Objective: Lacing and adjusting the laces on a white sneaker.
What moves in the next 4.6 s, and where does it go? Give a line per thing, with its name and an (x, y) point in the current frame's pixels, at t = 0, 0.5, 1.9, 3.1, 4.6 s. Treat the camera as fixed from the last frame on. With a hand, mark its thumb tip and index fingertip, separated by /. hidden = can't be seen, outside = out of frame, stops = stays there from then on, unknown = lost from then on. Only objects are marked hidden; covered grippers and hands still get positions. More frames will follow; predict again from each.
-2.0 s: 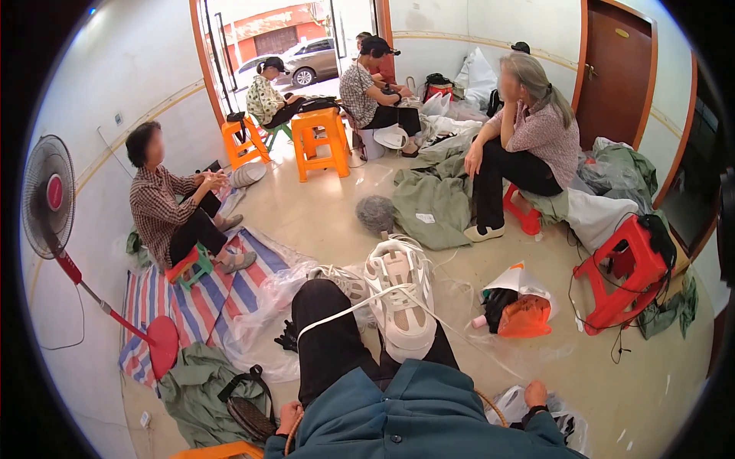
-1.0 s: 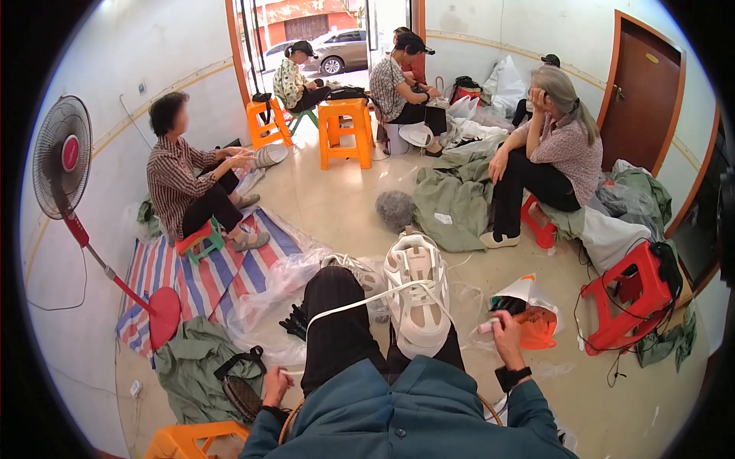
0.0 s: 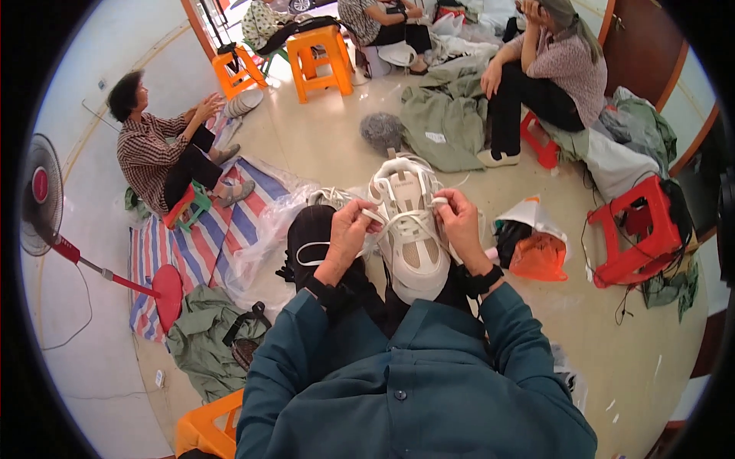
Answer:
left hand: (370, 212)/(375, 211) (381, 212)/(386, 210) (380, 219)/(385, 214) (379, 217)/(379, 215) (386, 222)/(390, 222)

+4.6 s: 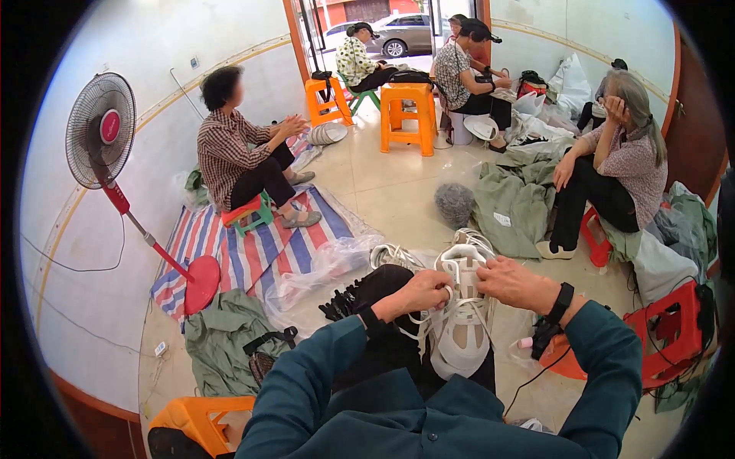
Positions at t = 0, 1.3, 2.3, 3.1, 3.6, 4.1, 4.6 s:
left hand: (445, 294)/(449, 295) (442, 297)/(452, 294) (448, 295)/(443, 291) (454, 321)/(456, 315) (472, 390)/(479, 382) (496, 428)/(498, 422) outside
right hand: (490, 291)/(488, 290) (480, 294)/(480, 294) (465, 295)/(469, 294) (464, 297)/(469, 296) (417, 322)/(420, 317) (282, 364)/(285, 354) (476, 313)/(474, 307)

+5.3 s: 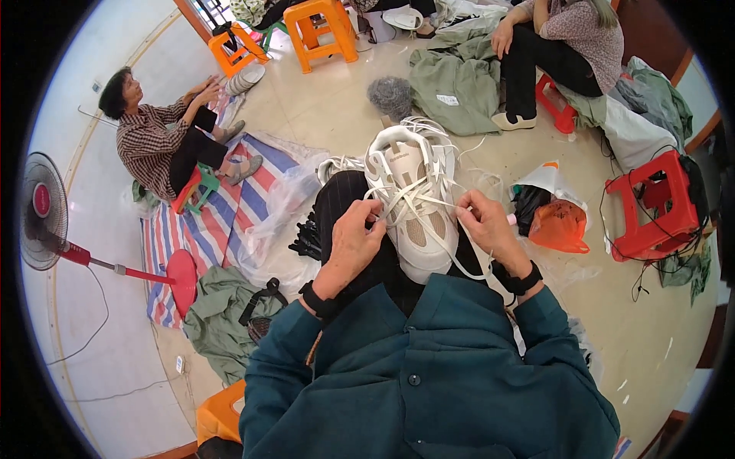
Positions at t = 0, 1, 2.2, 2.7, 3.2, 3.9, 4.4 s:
left hand: (380, 221)/(381, 205) (373, 204)/(370, 203) (275, 238)/(275, 238) (250, 247)/(248, 243) (384, 235)/(378, 221) (369, 195)/(367, 192) (378, 203)/(380, 192)
right hand: (458, 213)/(462, 210) (481, 149)/(467, 151) (434, 162)/(428, 172) (432, 176)/(431, 183) (423, 218)/(427, 210) (442, 167)/(441, 161) (509, 143)/(508, 135)

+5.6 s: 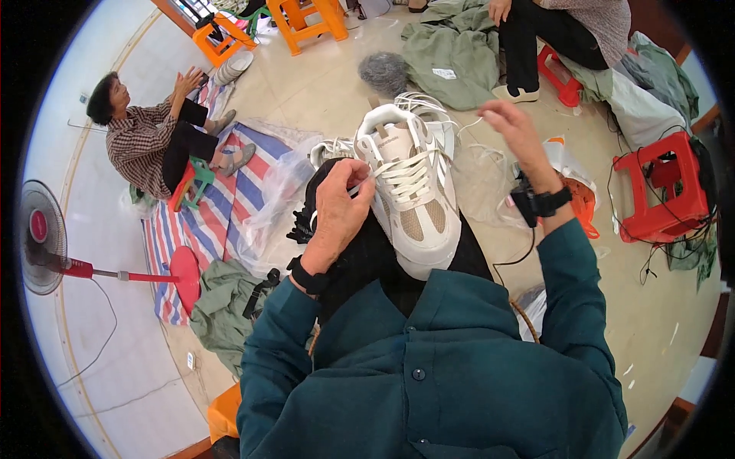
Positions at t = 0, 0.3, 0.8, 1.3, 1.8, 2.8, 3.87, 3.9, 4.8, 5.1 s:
white shoelace: (405, 176) (404, 176) (402, 181) (403, 181) (403, 181) (401, 190) (404, 184) (404, 184) (410, 183) (410, 183)
left hand: (370, 183)/(365, 166) (370, 190)/(365, 177) (346, 172)/(353, 165) (346, 184)/(352, 178) (351, 192)/(357, 185) (339, 196)/(339, 206) (330, 205)/(329, 211) (330, 206)/(329, 211) (349, 157)/(348, 144) (390, 144)/(383, 140)
right hand: (488, 114)/(482, 109) (408, 113)/(399, 116) (396, 133)/(394, 130) (403, 127)/(391, 128) (436, 174)/(436, 162) (431, 198)/(429, 189) (433, 164)/(430, 162) (434, 161)/(430, 159) (427, 127)/(422, 121) (414, 124)/(404, 127)

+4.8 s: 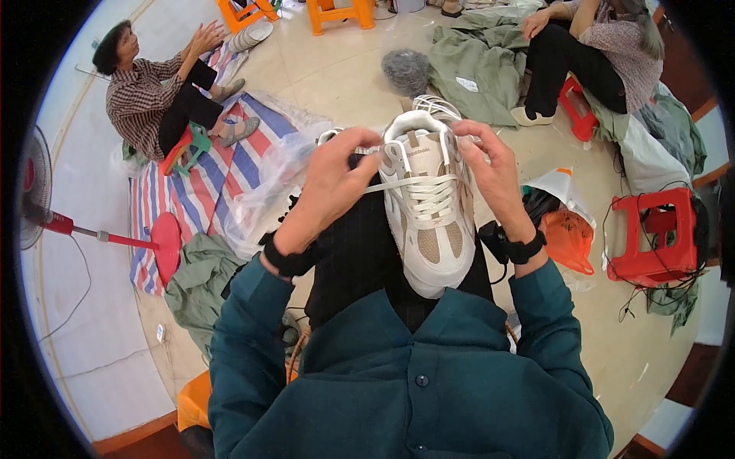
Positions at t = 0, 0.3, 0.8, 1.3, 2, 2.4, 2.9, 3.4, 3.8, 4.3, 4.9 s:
left hand: (374, 156)/(375, 142) (416, 150)/(407, 143) (428, 146)/(419, 140) (359, 186)/(360, 176) (272, 243)/(276, 243) (244, 200)/(243, 200) (237, 201)/(233, 204) (385, 204)/(392, 192) (416, 190)/(411, 182) (410, 186)/(403, 183) (373, 182)/(372, 171)
right hand: (461, 141)/(456, 133) (446, 135)/(432, 134) (450, 142)/(434, 133) (448, 142)/(433, 134) (445, 139)/(431, 133) (442, 139)/(429, 132) (439, 142)/(430, 134) stops

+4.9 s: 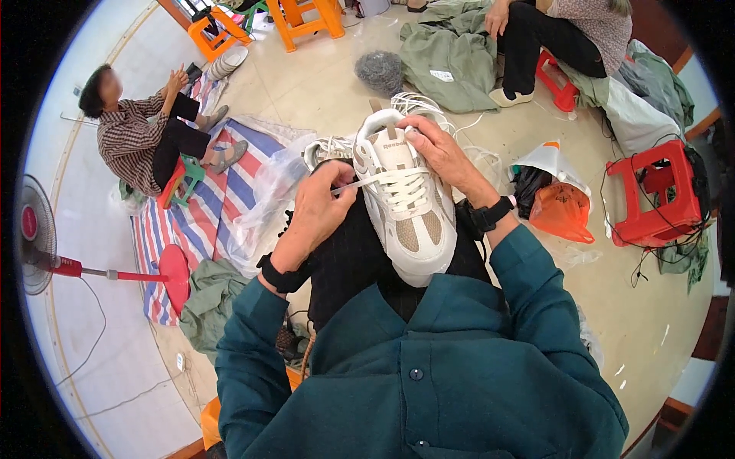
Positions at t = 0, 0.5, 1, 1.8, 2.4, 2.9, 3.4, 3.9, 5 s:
white shoelace: (402, 185) (405, 184) (406, 183) (407, 182) (403, 178) (394, 211) (416, 186) (418, 178) (412, 185)
left hand: (352, 183)/(350, 173) (317, 199)/(319, 198) (315, 199)/(317, 198) (319, 202)/(319, 200) (291, 217)/(292, 215) (375, 301)/(382, 289) (342, 272)/(347, 269) (337, 270)/(341, 269) (378, 260)/(382, 245)
right hand: (409, 137)/(401, 129) (440, 168)/(441, 159) (442, 176)/(446, 172) (457, 167)/(463, 163) (459, 174)/(460, 164) (414, 292)/(415, 281) (516, 188)/(505, 196) (520, 180)/(511, 189) (443, 246)/(439, 227)

